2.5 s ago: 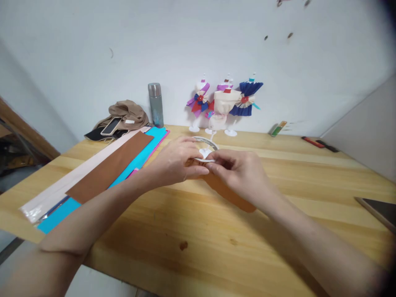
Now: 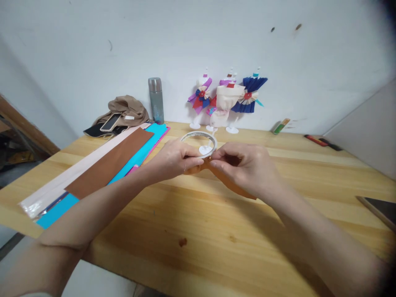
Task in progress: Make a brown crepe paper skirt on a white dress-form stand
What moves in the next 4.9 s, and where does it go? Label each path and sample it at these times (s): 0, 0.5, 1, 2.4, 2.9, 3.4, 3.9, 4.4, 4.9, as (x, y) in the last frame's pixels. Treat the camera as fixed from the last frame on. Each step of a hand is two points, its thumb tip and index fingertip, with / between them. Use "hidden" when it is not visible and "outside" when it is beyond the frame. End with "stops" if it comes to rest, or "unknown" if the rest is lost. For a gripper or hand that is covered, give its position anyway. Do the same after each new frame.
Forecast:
gathered brown crepe paper piece: (219, 173) (211, 165) (219, 173) (217, 159) (217, 182) (210, 172) (207, 173) (207, 168) (210, 173)
right hand: (212, 160)/(214, 168) (211, 158)/(218, 164) (210, 159)/(211, 157) (222, 142)/(227, 145) (209, 161)/(206, 167) (208, 161)/(203, 154) (208, 161)/(205, 150) (210, 159)/(213, 156) (210, 164)/(209, 172)

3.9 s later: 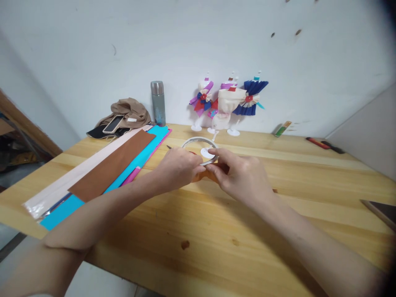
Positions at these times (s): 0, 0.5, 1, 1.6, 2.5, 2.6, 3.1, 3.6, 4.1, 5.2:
gathered brown crepe paper piece: (209, 175) (210, 170) (212, 175) (208, 171) (216, 182) (215, 179) (216, 154) (217, 156) (216, 180) (208, 175)
left hand: (204, 167)/(192, 173) (200, 163)/(192, 172) (200, 165)/(191, 175) (201, 168)/(192, 178) (203, 170)/(199, 172) (205, 163)/(207, 150) (208, 171)/(207, 163) (181, 201)/(180, 198) (204, 163)/(201, 163) (204, 165)/(192, 173)
right hand: (210, 163)/(207, 152) (212, 161)/(215, 158) (213, 166)/(211, 174) (210, 165)/(222, 171) (206, 168)/(208, 168) (208, 163)/(213, 166) (225, 139)/(225, 146) (222, 142)/(227, 149) (208, 162)/(211, 168) (208, 164)/(210, 147)

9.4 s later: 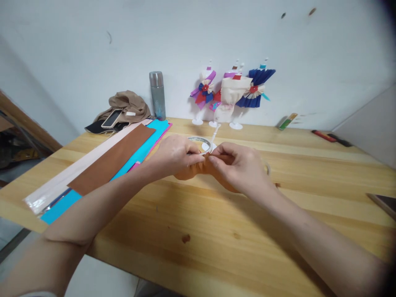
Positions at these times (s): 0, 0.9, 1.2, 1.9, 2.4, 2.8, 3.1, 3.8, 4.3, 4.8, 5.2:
gathered brown crepe paper piece: (207, 169) (208, 165) (209, 166) (217, 172) (207, 166) (211, 189) (213, 168) (216, 143) (204, 159) (199, 184) (207, 173)
thin white tape roll: (196, 146) (198, 146) (197, 146) (199, 146) (201, 143) (201, 159) hidden hidden hidden (204, 156) (208, 143)
left hand: (202, 157)/(193, 165) (200, 157)/(193, 165) (201, 158)/(194, 165) (199, 161)/(193, 170) (198, 151)/(194, 157) (200, 168)/(196, 173) (196, 129)/(195, 131) (220, 156)/(202, 161) (180, 132)/(180, 146) (205, 161)/(195, 170) (201, 151)/(197, 160)
right hand: (211, 157)/(212, 163) (210, 157)/(213, 163) (209, 156)/(210, 162) (208, 159)/(211, 165) (216, 152)/(217, 156) (208, 162)/(210, 172) (217, 146)/(225, 157) (234, 129)/(235, 141) (219, 141)/(224, 154) (206, 156)/(206, 156) (246, 125)/(234, 139)

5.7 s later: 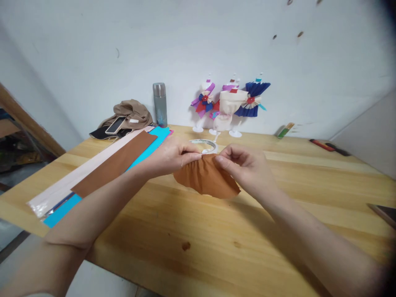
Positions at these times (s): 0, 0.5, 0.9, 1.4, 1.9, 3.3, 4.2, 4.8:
right hand: (212, 157)/(223, 167) (214, 161)/(219, 168) (213, 161)/(217, 169) (211, 160)/(221, 170) (212, 159)/(217, 165) (212, 161)/(215, 170) (213, 159)/(214, 165) (208, 163)/(211, 163)

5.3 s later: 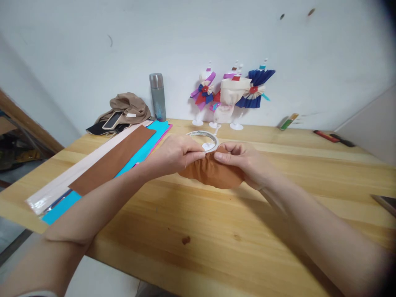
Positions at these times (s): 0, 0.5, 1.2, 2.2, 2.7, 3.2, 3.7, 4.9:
gathered brown crepe paper piece: (211, 171) (211, 170) (210, 167) (209, 168) (210, 167) (210, 167) (209, 169) (209, 189)
thin white tape roll: (202, 141) (202, 142) (201, 141) (200, 140) (200, 140) (200, 139) (201, 142) (209, 160)
right hand: (210, 158)/(213, 158) (210, 152)/(213, 159) (212, 149)/(221, 154) (210, 152)/(221, 153) (217, 140)/(219, 155) (212, 146)/(220, 154) (213, 148)/(223, 157) (221, 154)/(205, 167)

